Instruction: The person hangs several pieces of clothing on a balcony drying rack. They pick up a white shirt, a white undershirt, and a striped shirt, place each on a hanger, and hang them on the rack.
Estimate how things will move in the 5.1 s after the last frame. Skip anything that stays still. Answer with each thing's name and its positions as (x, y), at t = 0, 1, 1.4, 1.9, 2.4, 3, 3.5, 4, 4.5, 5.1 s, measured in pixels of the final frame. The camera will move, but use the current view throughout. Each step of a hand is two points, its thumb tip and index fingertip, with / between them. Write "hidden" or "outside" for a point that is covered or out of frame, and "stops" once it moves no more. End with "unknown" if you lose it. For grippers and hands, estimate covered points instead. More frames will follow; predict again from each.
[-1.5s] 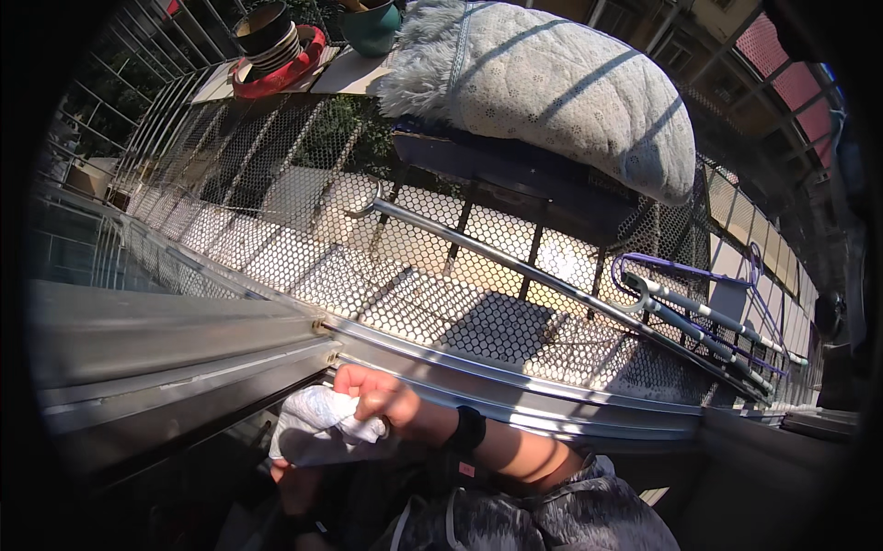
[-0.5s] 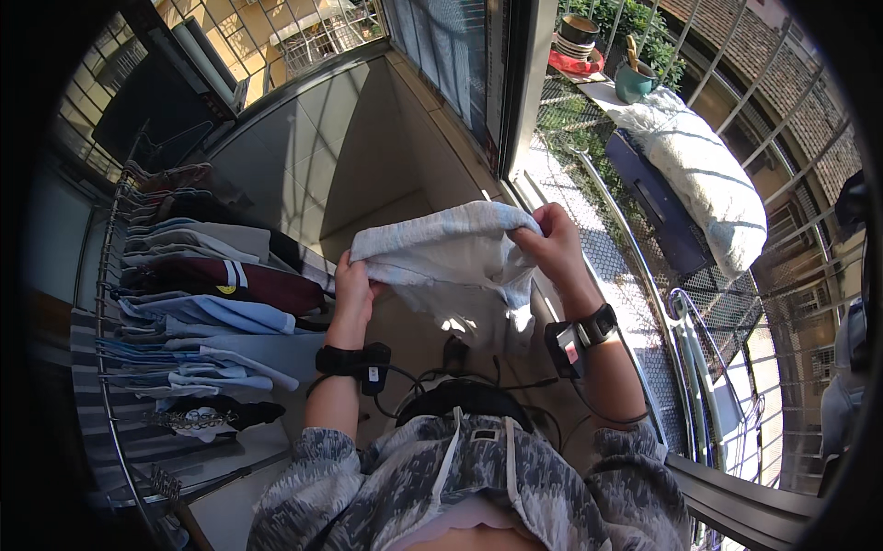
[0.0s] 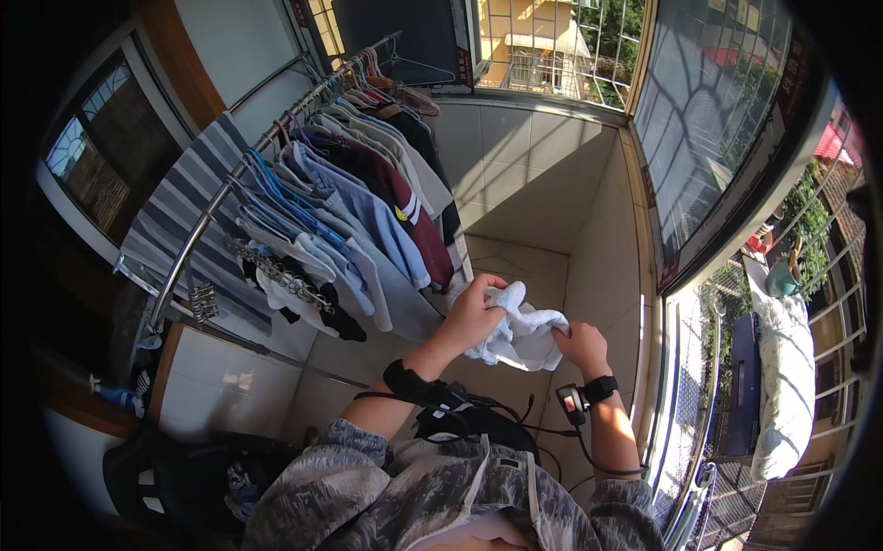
white collared lace shirt: (519, 333) (408, 315) (387, 319) (391, 317) (412, 276) (419, 317) (473, 338) (497, 437) (552, 482) (601, 410)
dark blue wire hanger: hidden (308, 208) (298, 183) (313, 184) (294, 182) (441, 221) (687, 333) (599, 387) (628, 450) (633, 442)
left hand: (500, 307)/(502, 286) (414, 322)/(417, 330) (391, 321)/(390, 339) (398, 318)/(403, 333) (422, 274)/(420, 292) (420, 309)/(422, 321) (483, 317)/(482, 326) (543, 372)/(551, 362) (613, 421)/(614, 434) (654, 278)/(659, 293)
right hand: (560, 333)/(569, 337) (330, 218)/(334, 212) (313, 191)/(315, 185) (328, 179)/(330, 182) (300, 194)/(303, 188) (498, 235)/(500, 235) (694, 411)/(663, 388) (636, 455)/(608, 451) (618, 548)/(597, 520) (622, 479)/(626, 480)

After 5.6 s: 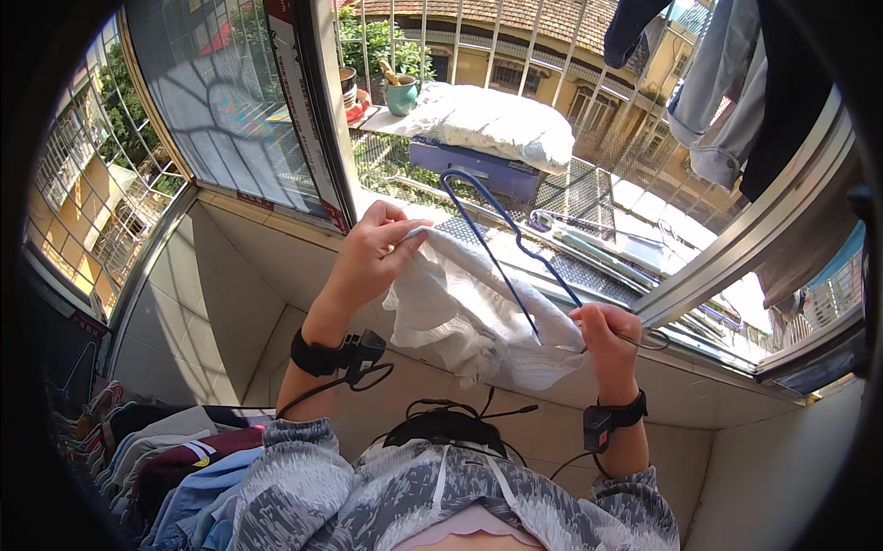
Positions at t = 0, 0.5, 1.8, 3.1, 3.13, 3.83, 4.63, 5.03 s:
white collared lace shirt: (469, 310) (501, 301) (505, 341) (510, 379) (511, 373) (470, 341) (490, 331) (467, 318)
dark blue wire hanger: (531, 275) (637, 275) (544, 309) (551, 353) (554, 354) (562, 335) (563, 336) (553, 313)
left hand: (416, 238)/(418, 226) (513, 209)/(524, 231) (456, 236)/(460, 247) (502, 342)/(517, 304) (493, 327)/(505, 284) (391, 243)/(393, 255) (408, 260)/(423, 247) (373, 243)/(379, 239)
right hand: (586, 306)/(573, 311) (647, 330)/(607, 335) (585, 333)/(589, 340) (536, 331)/(547, 334) (542, 332)/(549, 335) (570, 339)/(572, 340) (573, 337)/(579, 339) (579, 315)/(578, 319)

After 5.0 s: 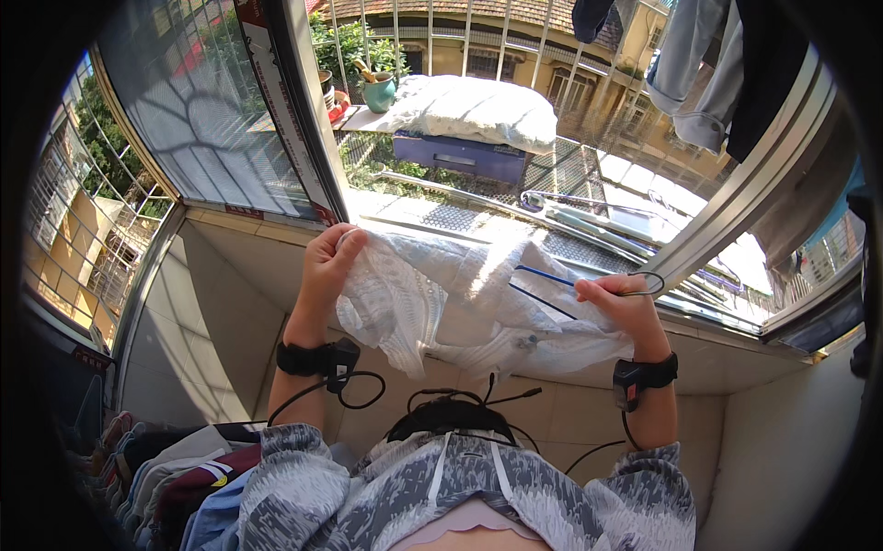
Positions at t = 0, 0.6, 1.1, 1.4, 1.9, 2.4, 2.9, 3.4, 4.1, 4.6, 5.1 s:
white collared lace shirt: (469, 303) (508, 334) (502, 345) (500, 331) (482, 320) (484, 314) (482, 321) (469, 320) (491, 307) (485, 332) (454, 324)
dark blue wire hanger: (555, 289) (553, 307) (515, 310) (470, 300) (399, 274) (403, 274) (421, 279) (445, 291) (390, 256) (464, 306) (452, 302)
left hand: (367, 237)/(372, 233) (447, 284)/(457, 262) (507, 315)/(512, 274) (460, 298)/(457, 290) (416, 270)/(416, 260) (411, 267)/(413, 259) (415, 267)/(421, 260) (433, 286)/(437, 275) (382, 244)/(392, 235) (458, 305)/(466, 290) (395, 307)/(387, 285)
right hand: (581, 288)/(580, 294) (563, 307)/(566, 308) (549, 325)/(541, 301) (578, 303)/(574, 302) (665, 326)/(638, 295) (656, 284)/(648, 272) (620, 304)/(593, 302) (596, 304)/(588, 303) (631, 293)/(621, 294) (523, 322)/(525, 296) (535, 321)/(525, 296)

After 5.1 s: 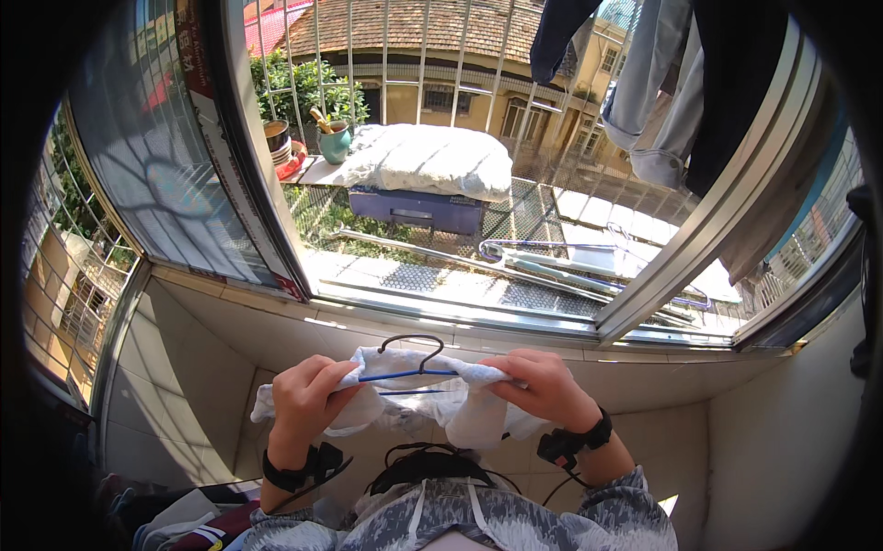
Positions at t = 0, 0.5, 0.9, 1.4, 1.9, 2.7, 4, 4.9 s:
white collared lace shirt: (421, 397) (394, 374) (393, 323) (357, 304) (383, 255) (493, 268) (489, 301) (469, 218)
dark blue wire hanger: (417, 376) (360, 369) (349, 301) (330, 259) (398, 167) (551, 157) (538, 222) (487, 93)
pale green forked clothes pole: (573, 278) (565, 280) (553, 226) (683, 30) (508, 332) (540, 325) (540, 339) (506, 258)
left hand: (362, 384)/(352, 365) (312, 377)/(300, 358) (302, 318)/(287, 304) (277, 271)/(263, 260) (323, 183)/(311, 168) (457, 160)/(448, 134) (442, 201)/(461, 186) (520, 347)/(523, 341)
right hand: (499, 385)/(488, 363) (551, 281)/(552, 277) (540, 225)/(541, 217) (653, 15)/outside (478, 358)/(487, 367) (532, 343)/(524, 376) (542, 329)/(522, 348) (577, 281)/(569, 256)

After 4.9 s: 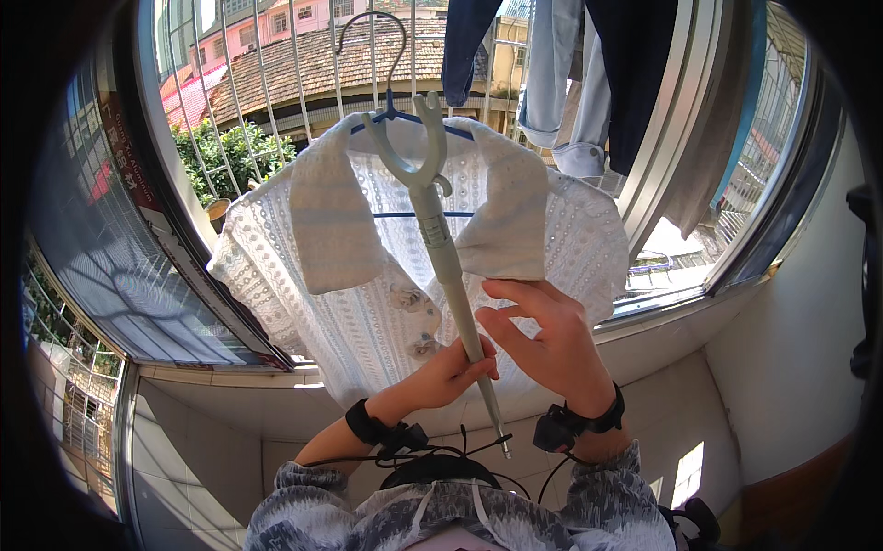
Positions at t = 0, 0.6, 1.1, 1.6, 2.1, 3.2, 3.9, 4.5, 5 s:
white collared lace shirt: (414, 262) (382, 260) (357, 249) (374, 225) (451, 118) outside outside hidden hidden
dark blue wire hanger: (400, 145) (353, 129) (337, 157) (415, 75) outside hidden hidden hidden hidden
pale green forked clothes pole: (455, 289) (426, 287) (419, 281) (450, 252) (527, 141) hidden (337, 132) (394, 297) (394, 297)
left hand: (489, 365)/(491, 358) (461, 353)/(464, 348) (456, 355)/(457, 350) (472, 346)/(471, 345) (560, 158)/(565, 173) (363, 341)/(360, 256) (365, 385)/(379, 358) (406, 409)/(417, 399) (548, 439)/(552, 441)
right hand: (512, 303)/(502, 280) (564, 193)/(567, 174) (562, 186)/(594, 137) (654, 174)/(629, 166) (509, 417)/(507, 414) outside (446, 231)/(457, 240) (474, 347)/(482, 337) outside

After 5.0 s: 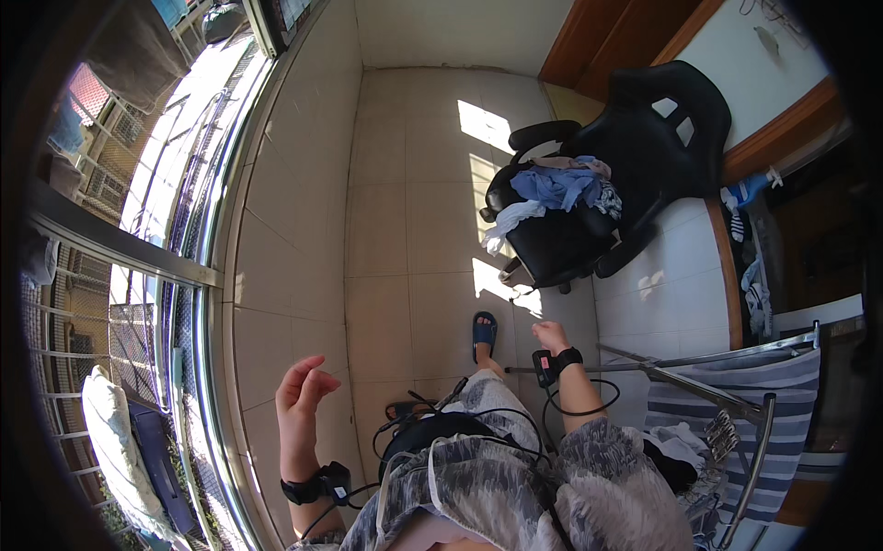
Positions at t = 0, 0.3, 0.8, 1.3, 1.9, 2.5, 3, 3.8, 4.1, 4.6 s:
white undershirt: (513, 220) (513, 220) (513, 220) (508, 233) (537, 191) (468, 232) (345, 266) (372, 275) (401, 245) (337, 286)
left hand: (314, 372)/(322, 359) (406, 303)/(411, 294) (479, 223)/(477, 225) (438, 222)/(435, 226) (497, 198)/(505, 212) (453, 238)/(433, 235) (291, 459)/(282, 447) outside (364, 349)/(269, 428) (326, 257)/(278, 277)
right hand: (531, 324)/(531, 328) (550, 279)/(548, 284) (533, 224)/(529, 228) (525, 225)/(521, 231) (572, 215)/(560, 224) (459, 164)/(437, 182) (375, 89)/(369, 102) outside (271, 89)/(248, 136) (374, 239)/(351, 250)

